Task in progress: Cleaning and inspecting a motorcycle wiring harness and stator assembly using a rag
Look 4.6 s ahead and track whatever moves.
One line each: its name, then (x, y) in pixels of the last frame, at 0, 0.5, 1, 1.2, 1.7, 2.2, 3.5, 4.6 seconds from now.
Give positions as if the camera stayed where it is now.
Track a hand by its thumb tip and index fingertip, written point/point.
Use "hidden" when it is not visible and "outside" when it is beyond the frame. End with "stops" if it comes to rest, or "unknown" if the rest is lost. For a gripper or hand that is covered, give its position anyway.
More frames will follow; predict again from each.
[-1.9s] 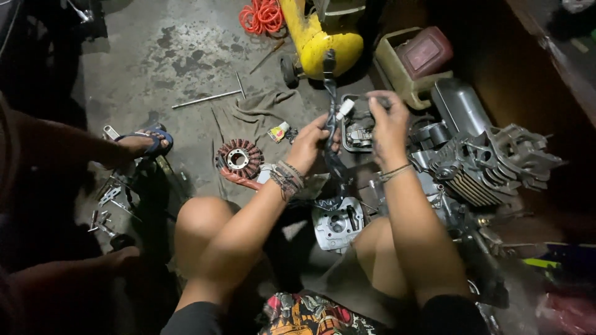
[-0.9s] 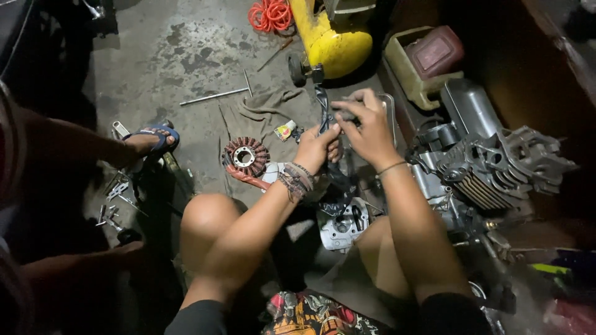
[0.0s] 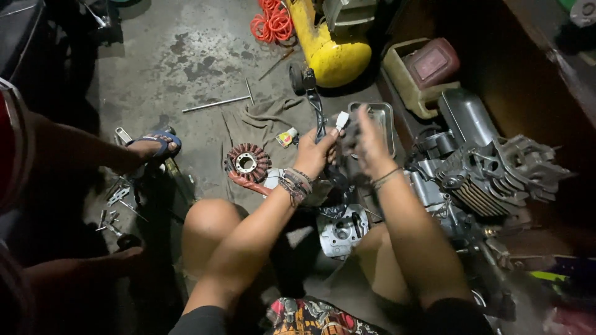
black wiring harness with connectors: (321, 128) (323, 129) (328, 132) (329, 129) (317, 129) (319, 130) (330, 141) (330, 135)
small dark grey rag: (352, 135) (359, 123) (355, 126) (366, 120) (343, 126) (364, 113) (329, 134) (337, 120)
left hand: (336, 132)/(335, 136) (339, 135)/(337, 139) (345, 144)/(341, 145) (345, 139)/(344, 139) (333, 135)/(334, 134) (338, 140)/(338, 141) (336, 155)/(340, 146) (329, 133)/(337, 128)
right hand: (366, 106)/(350, 123) (343, 123)/(347, 106) (334, 121)/(334, 116) (347, 111)/(348, 102) (343, 130)/(333, 121) (360, 111)/(355, 102) (329, 124)/(325, 126) (328, 115)/(331, 109)

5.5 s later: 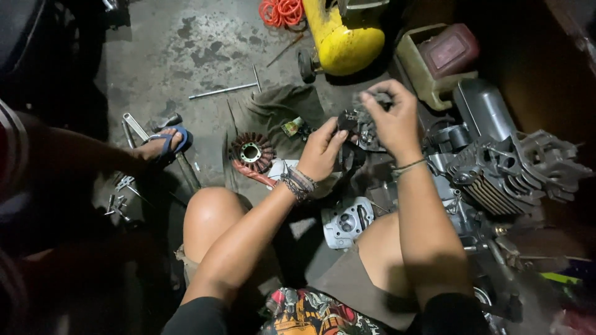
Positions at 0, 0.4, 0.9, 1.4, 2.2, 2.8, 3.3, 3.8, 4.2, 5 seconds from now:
black wiring harness with connectors: (347, 128) (343, 125) (341, 125) (337, 122) (330, 121) (334, 125) (333, 122) (331, 121) (336, 122) (346, 130)
small dark grey rag: (370, 112) (373, 120) (362, 111) (355, 109) (371, 101) (349, 111) (347, 112) (342, 116) (351, 115) (377, 124)
left hand: (339, 130)/(350, 128) (338, 127)/(346, 124) (341, 125)/(347, 123) (332, 125)/(341, 119) (320, 114)/(329, 108) (336, 122)/(338, 112) (331, 117)/(338, 109) (332, 116)/(334, 107) (332, 121)/(338, 111) (352, 134)/(357, 126)
right hand: (362, 97)/(368, 92) (376, 94)/(373, 93) (362, 104)/(369, 88) (358, 111)/(347, 96) (379, 100)/(382, 72) (346, 112)/(351, 99) (342, 119)/(344, 104) (344, 123)/(346, 111) (345, 112)/(351, 97) (380, 119)/(374, 104)

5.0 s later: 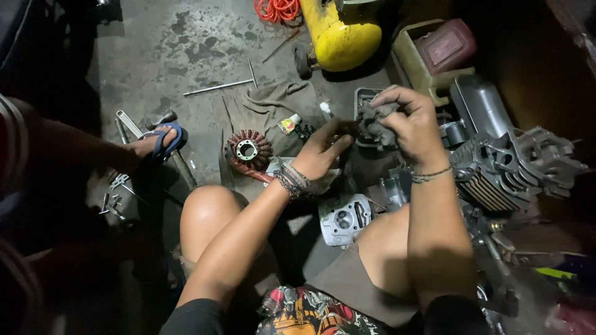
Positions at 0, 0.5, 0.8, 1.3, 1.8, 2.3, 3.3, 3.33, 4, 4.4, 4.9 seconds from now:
black wiring harness with connectors: (344, 128) (334, 134) (328, 123) (335, 130) (320, 120) (320, 120) (324, 122) (322, 120) (316, 120) (304, 112) (304, 113)
small dark grey rag: (375, 123) (340, 114) (352, 110) (364, 106) (348, 110) (347, 110) (343, 109) (347, 109) (329, 113) (319, 126) (324, 126)
left hand: (350, 133)/(356, 125) (328, 120)/(325, 117) (317, 109)/(327, 108) (318, 109)/(326, 110) (309, 110)/(318, 114) (314, 113)/(318, 108) (318, 120)/(318, 113) (315, 119)/(316, 112) (313, 113)/(310, 107) (290, 104)/(295, 107) (291, 99)/(295, 108)
right hand: (379, 118)/(372, 103) (341, 120)/(332, 103) (358, 104)/(360, 90) (365, 94)/(368, 86) (346, 100)/(355, 95) (341, 100)/(344, 100) (341, 104)/(347, 102) (344, 102)/(350, 100) (327, 112)/(329, 107) (320, 126)/(312, 113) (320, 131)/(320, 115)

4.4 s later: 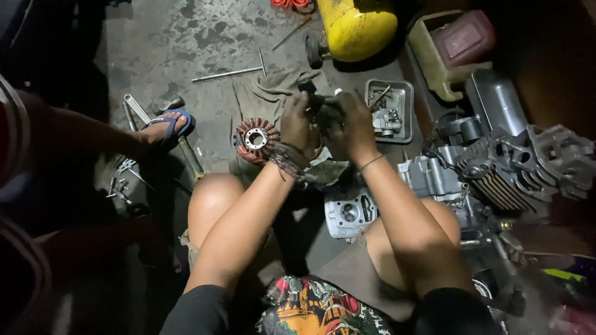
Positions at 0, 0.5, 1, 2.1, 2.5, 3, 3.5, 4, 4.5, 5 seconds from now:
black wiring harness with connectors: (317, 100) (317, 102) (326, 105) (339, 107) (343, 106) (336, 103) (334, 105) (325, 100) (330, 102) (340, 113)
small dark grey rag: (332, 115) (337, 115) (349, 102) (356, 100) (358, 94) (358, 103) (357, 109) (345, 102) (345, 121) (352, 119)
left hand: (302, 92)/(308, 95) (305, 86)/(308, 96) (297, 85)/(307, 86) (333, 102)/(333, 97) (325, 101)/(316, 98) (323, 98)/(313, 100) (319, 101)/(311, 101) (305, 94)/(298, 94) (294, 90)/(287, 87) (345, 92)/(341, 98)
right hand: (333, 116)/(326, 102) (332, 120)/(333, 104) (347, 101)/(346, 93) (359, 90)/(358, 107) (365, 94)/(359, 86) (363, 109)/(351, 96) (357, 110)/(343, 100) (352, 115)/(337, 97) (353, 106)/(339, 111) (346, 104)/(346, 102)

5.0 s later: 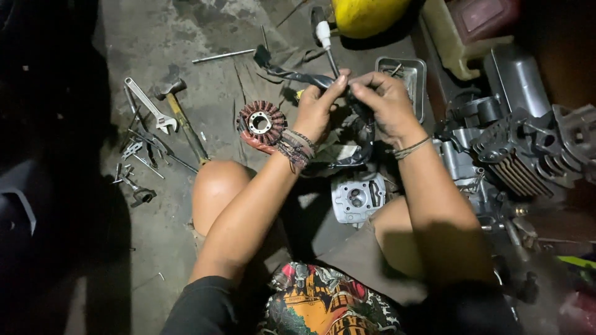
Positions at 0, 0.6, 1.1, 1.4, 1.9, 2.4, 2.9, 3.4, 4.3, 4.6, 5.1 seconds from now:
black wiring harness with connectors: (346, 95) (339, 88) (346, 88) (351, 89) (355, 86) (355, 89) (356, 81) stops
small dark grey rag: (359, 100) (359, 97) (374, 110) (368, 109) (374, 109) (373, 110) (383, 105) (392, 104) (375, 115) (389, 135) (371, 114)
left hand: (352, 71)/(347, 79) (326, 67)/(332, 74) (315, 61)/(324, 73) (323, 63)/(332, 74) (344, 80)/(337, 73) (345, 79)/(337, 74) (348, 72)/(341, 71) (341, 66)/(335, 60) (343, 73)/(337, 71) (341, 69)/(336, 66) (341, 75)/(336, 71)
right hand: (353, 84)/(352, 82) (360, 97)/(355, 87) (365, 123)/(372, 108) (361, 115)/(366, 93) (374, 112)/(365, 94) (357, 122)/(365, 107) (370, 112)/(368, 91) (373, 113)/(371, 105) (349, 114)/(370, 125) (356, 101)/(378, 104) (358, 106)/(363, 89)

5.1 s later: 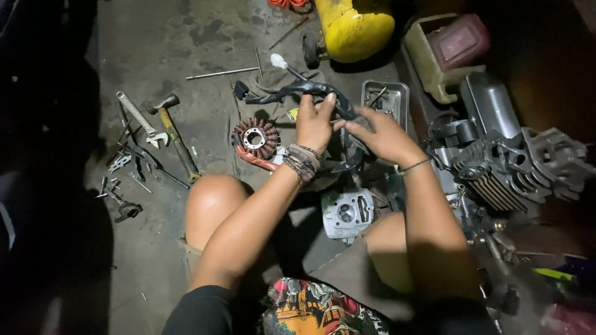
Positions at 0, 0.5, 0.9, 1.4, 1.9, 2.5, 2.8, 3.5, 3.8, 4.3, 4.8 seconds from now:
black wiring harness with connectors: (343, 104) (344, 104) (344, 103) (365, 114) (394, 110) (369, 106) (367, 118) (363, 136) stops
small dark grey rag: (359, 132) (395, 119) (388, 115) (395, 101) (391, 128) (381, 115) (395, 123) (404, 84) (372, 103) (386, 99) (373, 110)
left hand: (331, 95)/(327, 92) (332, 94)/(326, 90) (329, 91)/(327, 88) (381, 129)/(376, 105) (382, 151)/(369, 149) (343, 90)/(346, 89) (333, 89)/(343, 82) (352, 105)/(365, 101) (355, 111)/(364, 100) (361, 111)/(366, 104) (354, 107)/(350, 99)
right hand: (347, 124)/(352, 109) (411, 85)/(378, 106) (395, 86)/(377, 99) (385, 100)/(392, 86) (390, 92)/(390, 107) (356, 113)/(369, 121) (389, 99)/(384, 107) (402, 88)/(415, 71) (364, 107)/(365, 95) (381, 104)/(382, 93) (373, 116)/(369, 106)

